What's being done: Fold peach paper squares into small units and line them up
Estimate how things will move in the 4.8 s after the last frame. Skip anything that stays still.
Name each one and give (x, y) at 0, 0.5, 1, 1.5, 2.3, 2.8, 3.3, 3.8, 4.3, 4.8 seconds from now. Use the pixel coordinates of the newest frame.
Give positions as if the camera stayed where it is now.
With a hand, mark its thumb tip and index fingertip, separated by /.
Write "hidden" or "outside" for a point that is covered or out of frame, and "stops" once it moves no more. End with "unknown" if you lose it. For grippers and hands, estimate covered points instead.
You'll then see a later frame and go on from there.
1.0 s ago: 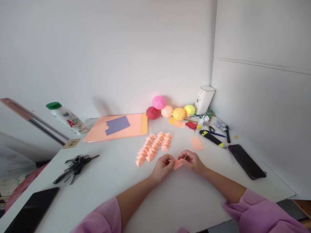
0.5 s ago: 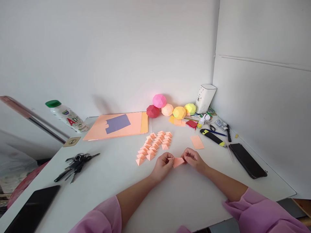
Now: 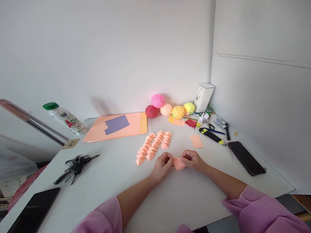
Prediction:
left hand: (175, 158)/(173, 161) (174, 155)/(172, 152) (175, 156)/(170, 154) (176, 161)/(179, 154) (177, 160)/(178, 155) (177, 160)/(179, 157) (177, 160)/(179, 161) stops
right hand: (181, 159)/(184, 161) (181, 156)/(181, 157) (180, 158)/(179, 152) (179, 160)/(178, 155) (181, 158)/(183, 161) (181, 158)/(181, 161) (181, 157)/(181, 153) (182, 156)/(180, 156) stops

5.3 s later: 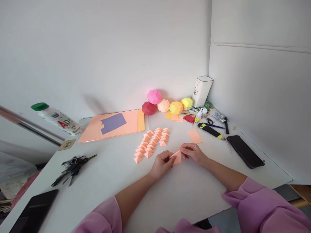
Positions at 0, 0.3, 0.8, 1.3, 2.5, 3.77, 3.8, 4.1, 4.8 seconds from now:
left hand: (176, 157)/(177, 160) (177, 157)/(176, 160) (177, 156)/(176, 157) (176, 156)/(175, 158) (177, 158)/(175, 161) (175, 158)/(173, 160) (175, 158)/(174, 161) (174, 156)/(172, 159) (171, 151)/(169, 156)
right hand: (182, 149)/(182, 152) (181, 151)/(178, 151) (178, 156)/(175, 156) (178, 156)/(176, 157) (177, 158)/(177, 159) (181, 156)/(183, 156) (181, 156)/(183, 156) (184, 149)/(186, 151) (181, 150)/(183, 153)

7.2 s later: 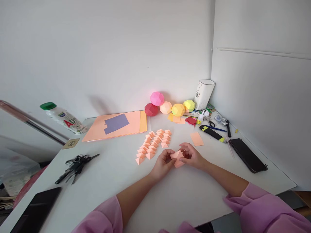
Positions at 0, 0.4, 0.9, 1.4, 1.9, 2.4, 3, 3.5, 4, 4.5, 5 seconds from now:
left hand: (178, 158)/(174, 155) (177, 157)/(173, 153) (178, 160)/(175, 150) (174, 154)/(169, 157) (178, 162)/(180, 154) (179, 162)/(181, 153) (180, 161)/(180, 155) (180, 159)/(183, 164) (179, 159)/(180, 166) (180, 160)/(182, 167) (179, 160)/(173, 171)
right hand: (180, 159)/(180, 147) (179, 158)/(177, 153) (181, 154)/(183, 156) (180, 160)/(185, 161) (180, 159)/(183, 160) (180, 158)/(182, 159) (181, 157)/(184, 158) (181, 156)/(183, 158) (181, 157)/(181, 153) (181, 159)/(182, 157) (181, 159)/(182, 158)

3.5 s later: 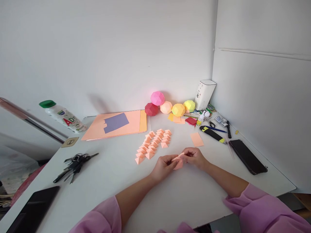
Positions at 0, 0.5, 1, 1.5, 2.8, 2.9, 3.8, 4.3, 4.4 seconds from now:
left hand: (180, 160)/(182, 164) (179, 160)/(179, 166) (180, 161)/(182, 167) (179, 160)/(173, 171) (179, 161)/(173, 171) (180, 161)/(177, 169) (177, 158)/(176, 162) (175, 160)/(173, 162) (173, 159)/(171, 161)

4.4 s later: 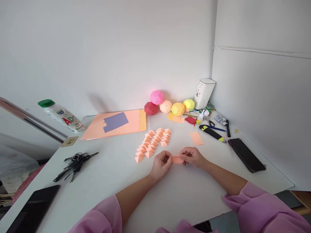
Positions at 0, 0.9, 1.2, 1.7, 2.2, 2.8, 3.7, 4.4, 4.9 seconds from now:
left hand: (173, 157)/(171, 160) (174, 159)/(171, 160) (176, 160)/(173, 161) (174, 155)/(171, 158) (176, 156)/(175, 156) (179, 160)/(180, 156) (176, 161)/(179, 152) (177, 159)/(181, 157) (178, 159)/(180, 159)
right hand: (180, 156)/(181, 158) (182, 156)/(185, 157) (179, 159)/(179, 159) (180, 155)/(181, 155) (180, 156)/(177, 152) (179, 156)/(183, 160) (179, 161)/(180, 162) (180, 157)/(182, 158) (180, 155)/(180, 155)

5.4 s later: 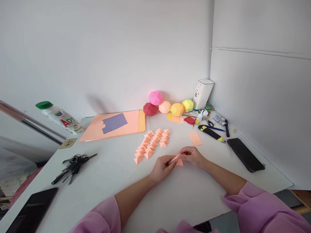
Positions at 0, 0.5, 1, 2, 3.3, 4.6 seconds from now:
left hand: (178, 160)/(179, 166) (177, 160)/(174, 169) (177, 160)/(176, 169) (176, 159)/(175, 166) (176, 158)/(176, 159) (174, 159)/(174, 162)

